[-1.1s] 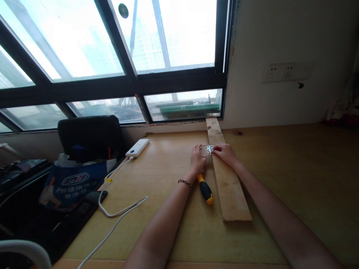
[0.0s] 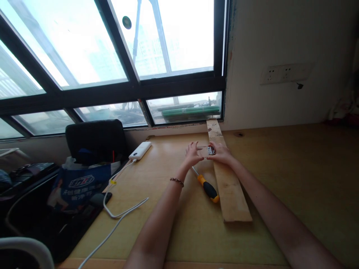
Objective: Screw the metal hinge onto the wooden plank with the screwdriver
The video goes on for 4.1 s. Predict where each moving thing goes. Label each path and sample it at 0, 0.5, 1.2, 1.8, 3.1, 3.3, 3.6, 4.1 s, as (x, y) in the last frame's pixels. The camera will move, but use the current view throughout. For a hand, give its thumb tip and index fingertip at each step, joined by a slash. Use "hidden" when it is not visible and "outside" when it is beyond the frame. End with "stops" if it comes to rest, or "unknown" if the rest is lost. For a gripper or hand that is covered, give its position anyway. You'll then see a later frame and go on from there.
yellow and black screwdriver: (206, 186) (209, 191) (175, 127) (187, 141) (191, 139) (194, 131) (189, 127) (195, 129)
left hand: (202, 158)/(199, 143) (202, 191)/(211, 189) (171, 124)/(174, 124) (194, 135)/(188, 136) (198, 135)/(193, 135) (202, 130)/(197, 130) (196, 122)/(192, 124) (202, 125)/(197, 126)

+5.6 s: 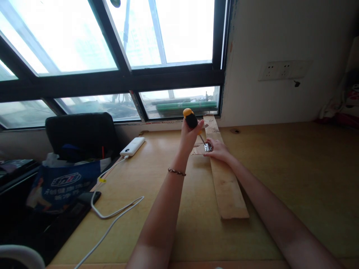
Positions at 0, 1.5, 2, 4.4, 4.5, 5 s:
yellow and black screwdriver: (195, 125) (200, 127) (199, 126) (209, 127) (205, 128) (194, 126)
left hand: (204, 122)/(197, 119) (212, 129)/(205, 130) (210, 128)/(202, 124) (218, 129)/(210, 128) (215, 129)/(208, 130) (204, 129)/(198, 129)

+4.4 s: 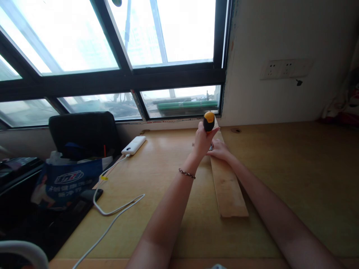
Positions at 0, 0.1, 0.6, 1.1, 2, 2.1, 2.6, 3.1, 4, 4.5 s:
yellow and black screwdriver: (209, 126) (206, 127) (195, 125) (188, 125) (197, 126) (199, 125) (203, 123) (201, 123) (207, 124) (204, 122)
left hand: (218, 128)/(210, 127) (215, 128)/(208, 129) (204, 128)/(199, 128) (199, 127)/(196, 125) (208, 131)/(203, 128) (209, 131)/(204, 127) (212, 130)/(204, 124) (208, 128)/(205, 123) (214, 131)/(208, 126) (210, 130)/(208, 125)

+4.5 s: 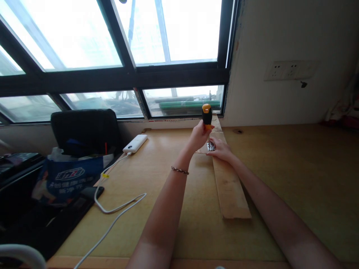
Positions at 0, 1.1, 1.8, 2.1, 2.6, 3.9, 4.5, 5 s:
yellow and black screwdriver: (208, 122) (218, 125) (202, 122) (207, 124) (214, 125) (216, 125) (214, 124) (203, 123)
left hand: (213, 130)/(211, 125) (220, 133)/(219, 126) (210, 127)/(205, 125) (216, 131)/(210, 126) (218, 133)/(217, 126) (220, 133)/(216, 128) (216, 133)/(216, 128) (207, 128)/(206, 125)

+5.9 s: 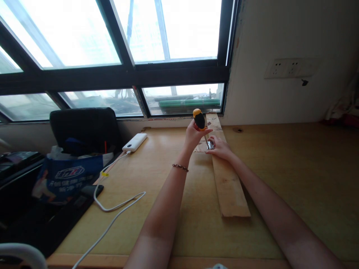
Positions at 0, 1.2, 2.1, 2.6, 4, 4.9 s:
yellow and black screwdriver: (202, 124) (207, 129) (206, 122) (212, 124) (202, 116) (201, 116)
left hand: (212, 130)/(203, 123) (214, 137)/(215, 132) (212, 125)/(207, 115) (216, 132)/(213, 121) (208, 120)/(202, 113) (206, 120)/(200, 113)

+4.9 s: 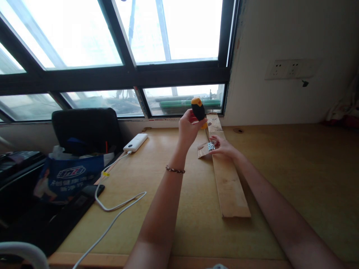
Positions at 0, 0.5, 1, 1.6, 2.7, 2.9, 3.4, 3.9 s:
yellow and black screwdriver: (201, 117) (200, 119) (204, 122) (205, 123) stops
left hand: (207, 120)/(201, 113) (206, 121)/(200, 115) (210, 124)/(204, 119) (211, 125)/(206, 120) (212, 126)/(208, 120) (212, 127)/(207, 121) (214, 130)/(207, 124) (213, 130)/(209, 122)

